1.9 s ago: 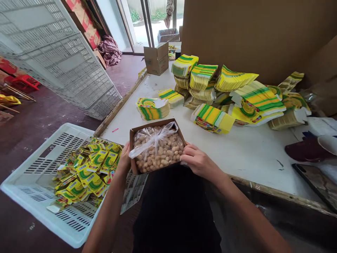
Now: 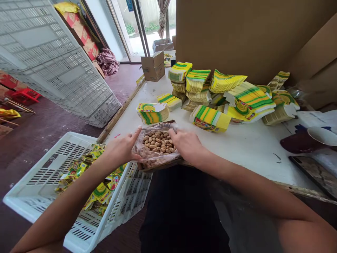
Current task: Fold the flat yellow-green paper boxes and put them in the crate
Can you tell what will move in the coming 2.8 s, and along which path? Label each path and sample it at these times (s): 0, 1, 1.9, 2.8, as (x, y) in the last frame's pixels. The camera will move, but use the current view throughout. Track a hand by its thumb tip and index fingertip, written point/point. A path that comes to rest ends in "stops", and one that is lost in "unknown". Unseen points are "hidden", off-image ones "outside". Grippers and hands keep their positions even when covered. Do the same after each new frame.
handful of peanuts: hidden hidden (151, 144) (142, 109)
left hand: (140, 156)/(139, 129) (146, 147)/(135, 133) (143, 163)/(148, 157) (131, 159)/(138, 151)
right hand: (177, 137)/(173, 135) (157, 157)/(146, 140) (155, 148)/(147, 142) (145, 119)/(132, 106)

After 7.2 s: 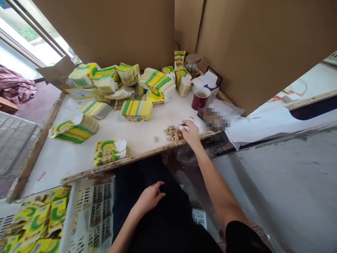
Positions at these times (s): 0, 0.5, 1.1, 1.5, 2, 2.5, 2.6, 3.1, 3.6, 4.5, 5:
handful of peanuts: (174, 133) (172, 132) (175, 133) (183, 132) (188, 128) stops
single peanut: hidden hidden hidden hidden (150, 155) (145, 170) (145, 171) (143, 172) (139, 180) (137, 177) (136, 175)
left hand: (162, 194)/(164, 184) (161, 194)/(164, 184) (158, 193)/(163, 183) (158, 191)/(162, 183) (149, 171)/(152, 169) (143, 172)/(143, 170) (143, 173)/(143, 171) (142, 171)/(141, 169) (147, 179)/(149, 171) (134, 173)/(142, 169) (128, 171)/(139, 168)
right hand: (181, 127)/(177, 124) (176, 127)/(170, 125) (152, 138)/(149, 137) (179, 130)/(173, 127) (150, 156)/(151, 153) (141, 174)/(148, 170) (141, 174)/(148, 170) (142, 175)/(142, 171) (136, 183)/(136, 181) (131, 177)/(138, 178) (137, 171)/(140, 172)

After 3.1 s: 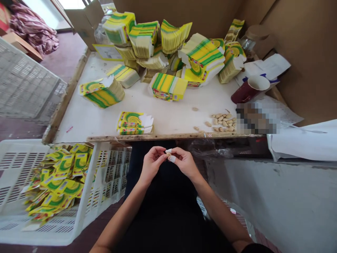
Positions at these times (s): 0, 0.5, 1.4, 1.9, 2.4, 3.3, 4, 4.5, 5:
single peanut: (168, 155) (161, 160) (161, 158) (159, 155) (160, 154) (159, 158) (162, 157) stops
left hand: (168, 154)/(165, 151) (170, 162)/(171, 154) (159, 153)/(165, 151) (155, 149)/(162, 149) (155, 150)/(159, 152) (160, 148)/(161, 153) (160, 152)/(162, 153) (165, 157)/(162, 155) (164, 158)/(163, 155)
right hand: (167, 157)/(167, 153) (159, 163)/(160, 161) (157, 156)/(162, 158) (162, 152)/(163, 153) (165, 153)/(164, 151) (157, 161)/(159, 158) (160, 159)/(164, 155) (162, 159)/(165, 156) (164, 157)/(166, 155)

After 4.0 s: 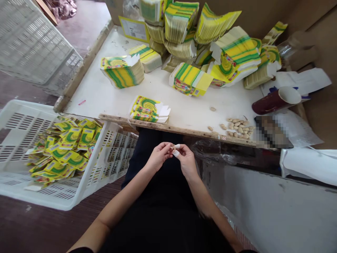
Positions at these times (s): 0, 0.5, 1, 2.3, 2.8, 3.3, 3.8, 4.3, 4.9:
single peanut: (173, 149) (174, 149) (174, 148) (172, 158) hidden hidden hidden hidden hidden
yellow-green paper box: hidden hidden hidden (150, 107) (150, 107) (150, 107) (147, 107) (146, 106) (118, 142)
left hand: (173, 143)/(172, 145) (177, 150)/(173, 148) (175, 151)/(174, 147) (166, 140)/(184, 148) unknown
right hand: (171, 150)/(174, 148) (173, 151)/(175, 149) (176, 149)/(176, 148) (192, 146)/(193, 147) unknown

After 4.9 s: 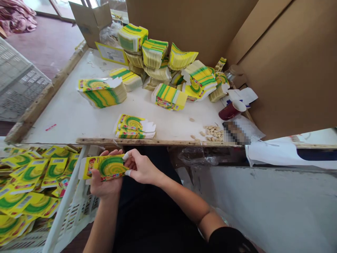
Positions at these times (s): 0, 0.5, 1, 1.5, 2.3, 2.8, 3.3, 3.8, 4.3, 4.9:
yellow-green paper box: (105, 167) (111, 167) (132, 173) (139, 172) (134, 167) (98, 165) hidden hidden hidden hidden
yellow-green paper box: (135, 124) (135, 124) (135, 124) (135, 124) (135, 124) (135, 124) (129, 124) (104, 168) (132, 162) (141, 168)
left hand: (92, 168)/(106, 152) (89, 175)/(112, 162) (118, 188)/(123, 158) (143, 178)/(137, 160) (137, 174)/(133, 162) (106, 172)/(88, 162) (122, 168)/(116, 158) (79, 169)/(106, 159) (105, 181)/(113, 149) (140, 178)/(138, 157)
right hand: (125, 174)/(123, 162) (120, 180)/(121, 169) (140, 169)/(135, 176) (134, 165)/(126, 160) (140, 172)/(133, 167) (131, 162)/(129, 141) (142, 131)/(137, 122) (115, 186)/(118, 166) (141, 159)/(136, 164) (137, 163)/(130, 153)

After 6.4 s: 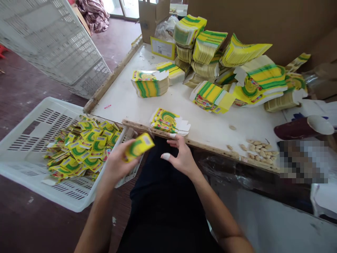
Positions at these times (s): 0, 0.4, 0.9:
yellow-green paper box: (170, 121) (165, 119) (139, 153)
left hand: (138, 155)/(133, 140) (133, 154)/(124, 141) (132, 146)/(142, 141)
right hand: (163, 151)/(168, 135) (173, 125)/(171, 117) (148, 167)/(153, 152)

